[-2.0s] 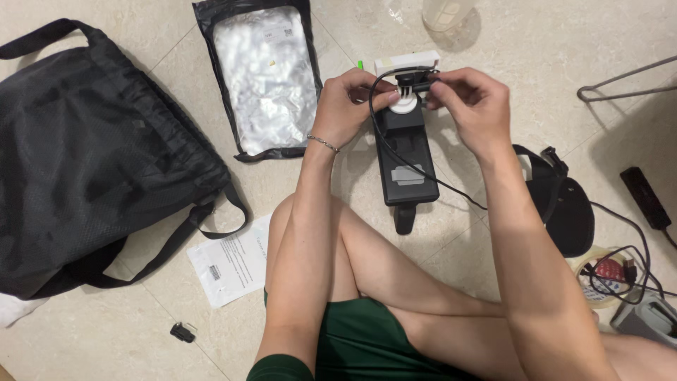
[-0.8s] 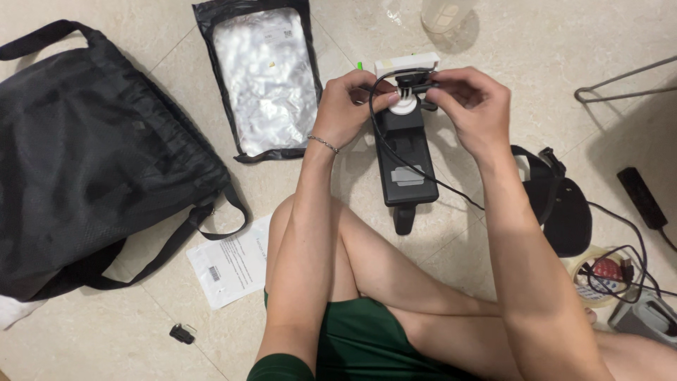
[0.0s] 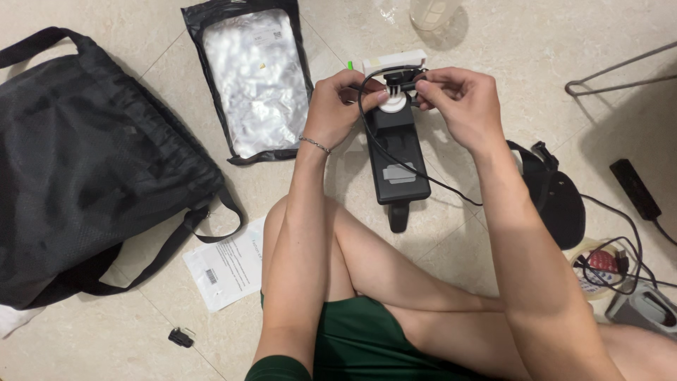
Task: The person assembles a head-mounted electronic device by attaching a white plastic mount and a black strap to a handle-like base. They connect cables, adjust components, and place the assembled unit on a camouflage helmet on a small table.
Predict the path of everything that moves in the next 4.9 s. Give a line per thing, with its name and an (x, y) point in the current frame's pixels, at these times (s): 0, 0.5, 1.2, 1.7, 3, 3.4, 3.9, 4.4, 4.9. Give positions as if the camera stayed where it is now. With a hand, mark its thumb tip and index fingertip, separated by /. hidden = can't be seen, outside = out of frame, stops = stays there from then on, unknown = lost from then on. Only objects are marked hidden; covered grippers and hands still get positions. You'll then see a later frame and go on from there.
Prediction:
black camera cable: (421, 175) (421, 175) (428, 183) (408, 176) (408, 169) (398, 164) (368, 145) (369, 142) (398, 195)
left hand: (385, 96)/(378, 90) (382, 97)/(375, 90) (365, 143)/(363, 139) (401, 194)/(403, 173) (387, 179)/(389, 179) (378, 183)/(378, 174) (385, 186)/(387, 177) (389, 191)/(393, 183) (388, 196)/(390, 189)
right hand: (420, 86)/(420, 79) (417, 82)/(417, 89) (433, 203)/(436, 175) (416, 201)/(414, 186) (417, 200)/(420, 177) (413, 197)/(409, 180) (402, 202)/(402, 187) (392, 205)/(405, 188) (406, 192)/(415, 192)

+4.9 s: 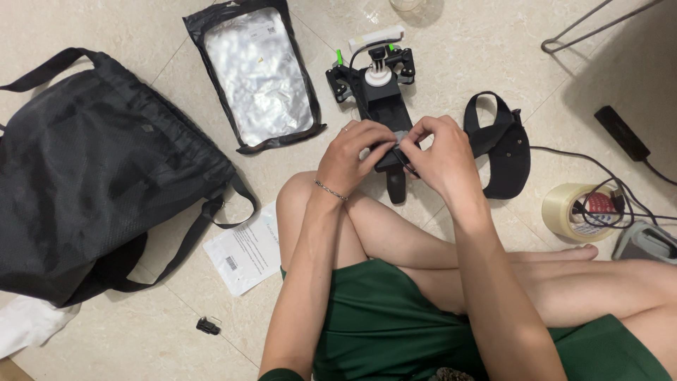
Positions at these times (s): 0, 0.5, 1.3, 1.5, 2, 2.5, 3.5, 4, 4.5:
black camera cable: (400, 160) (415, 168) (416, 162) (411, 160) (411, 165) stops
left hand: (388, 146)/(389, 138) (389, 152)/(393, 142) (398, 164)/(391, 129) (392, 165)/(391, 128) (387, 177)/(390, 126) (492, 244)/(510, 177) outside outside (645, 337)/outside
right hand: (406, 142)/(414, 142) (407, 140)/(418, 135) (397, 127)/(398, 130) (395, 124)/(393, 131) (431, 123)/(438, 108) outside outside outside outside

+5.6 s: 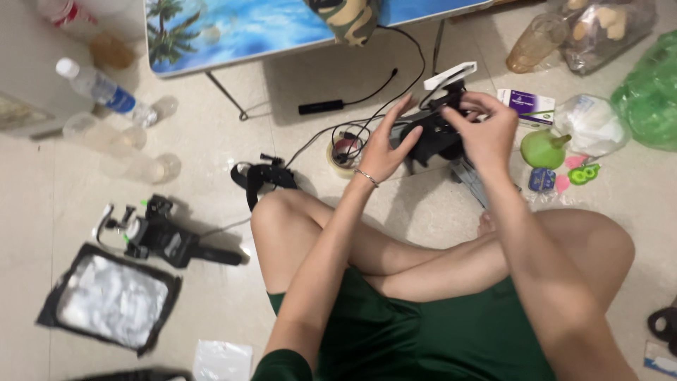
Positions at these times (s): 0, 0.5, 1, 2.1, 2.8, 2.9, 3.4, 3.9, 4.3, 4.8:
black strap mount with white camera: (438, 135) (404, 171) (414, 182) (423, 181) stops
left hand: (419, 131)/(408, 94) (402, 148)/(393, 139) (404, 139)/(400, 141) (406, 133)/(401, 142) (401, 133)/(401, 150) (402, 136)/(403, 154) (402, 136)/(395, 144) (406, 134)/(397, 134) (411, 137)/(403, 123) (410, 138)/(401, 138)
right hand: (447, 110)/(459, 95) (411, 147)/(422, 129) (418, 141)/(426, 132) (422, 141)/(425, 133) (421, 145)/(425, 134) (421, 145)/(425, 135) (423, 143)/(428, 133) (423, 140)/(429, 129) stops

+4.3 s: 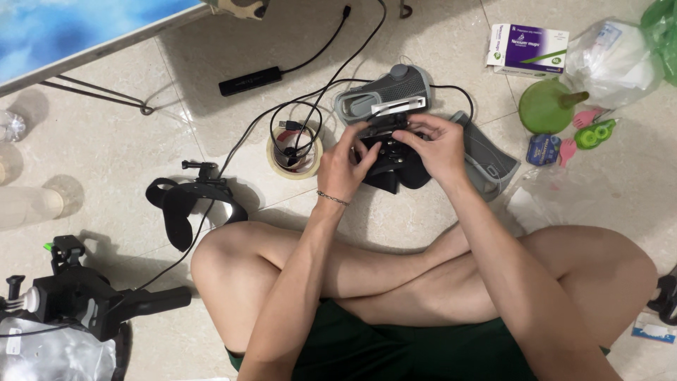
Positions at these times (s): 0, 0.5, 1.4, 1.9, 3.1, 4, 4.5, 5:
left hand: (377, 145)/(366, 125) (377, 143)/(365, 141) (367, 132)/(371, 160) (381, 140)/(373, 130) (375, 135)/(360, 136) (375, 141)/(371, 122) (364, 143)/(373, 126) (366, 141)/(379, 124)

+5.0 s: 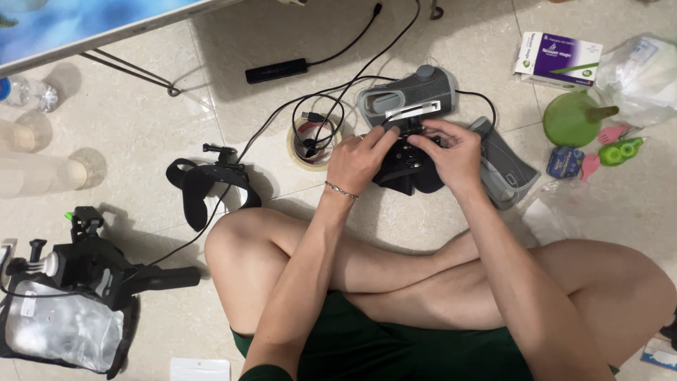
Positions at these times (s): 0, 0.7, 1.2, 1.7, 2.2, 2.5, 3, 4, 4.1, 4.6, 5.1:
black strap mount with white camera: (408, 164) (407, 164) (406, 164) (406, 164) (404, 165) (406, 165) (404, 165) (412, 163) (414, 162) (452, 159) (483, 174)
left hand: (383, 142)/(397, 125) (381, 143)/(392, 126) (380, 140)/(389, 125) (383, 142)/(388, 125) (384, 141)/(384, 129) (387, 143)/(388, 128) (381, 144)/(389, 128) (388, 146)/(379, 131) (389, 145)/(379, 131) (420, 143)/(409, 142) (460, 162)/(438, 155)
right hand: (415, 139)/(422, 123) (411, 139)/(419, 123) (410, 140)/(417, 125) (410, 140)/(418, 124) (409, 141)/(416, 125) (410, 139)/(418, 123) (409, 141)/(417, 125) (415, 140)/(423, 124) (417, 141)/(426, 125) (461, 139)/(478, 118) (495, 150)/(514, 128)

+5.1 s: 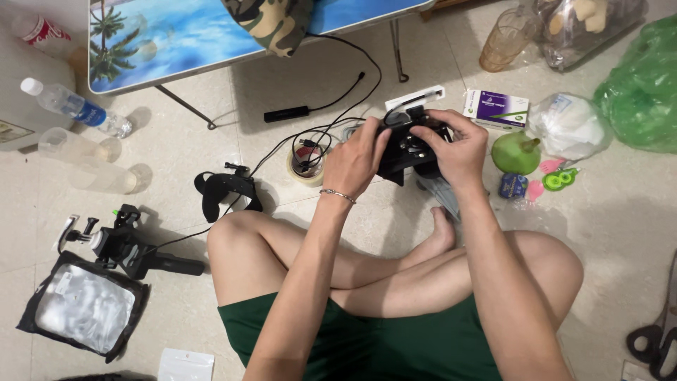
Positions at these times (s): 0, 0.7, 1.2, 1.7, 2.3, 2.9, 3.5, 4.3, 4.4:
black strap mount with white camera: (410, 148) (422, 162) (384, 181) (390, 175) (406, 180) (419, 189) stops
black thumb screw: hidden (353, 160) (345, 188) hidden hidden hidden hidden hidden hidden
grey wrist brace: (438, 190) (438, 190) (438, 190) (438, 190) (438, 190) (438, 190) (438, 190) (438, 190) (468, 186)
left hand: (387, 133)/(375, 131) (350, 163)/(348, 157) (351, 197)/(349, 186) (351, 180)/(348, 159) (383, 166)/(385, 146) (608, 252)/(659, 221) outside (544, 232)/(558, 203) (515, 224)/(521, 201)
right hand: (415, 129)/(426, 114) (430, 135)/(437, 123) (388, 158)/(395, 147) (395, 157)/(402, 151) (413, 155)/(420, 146) outside outside outside outside

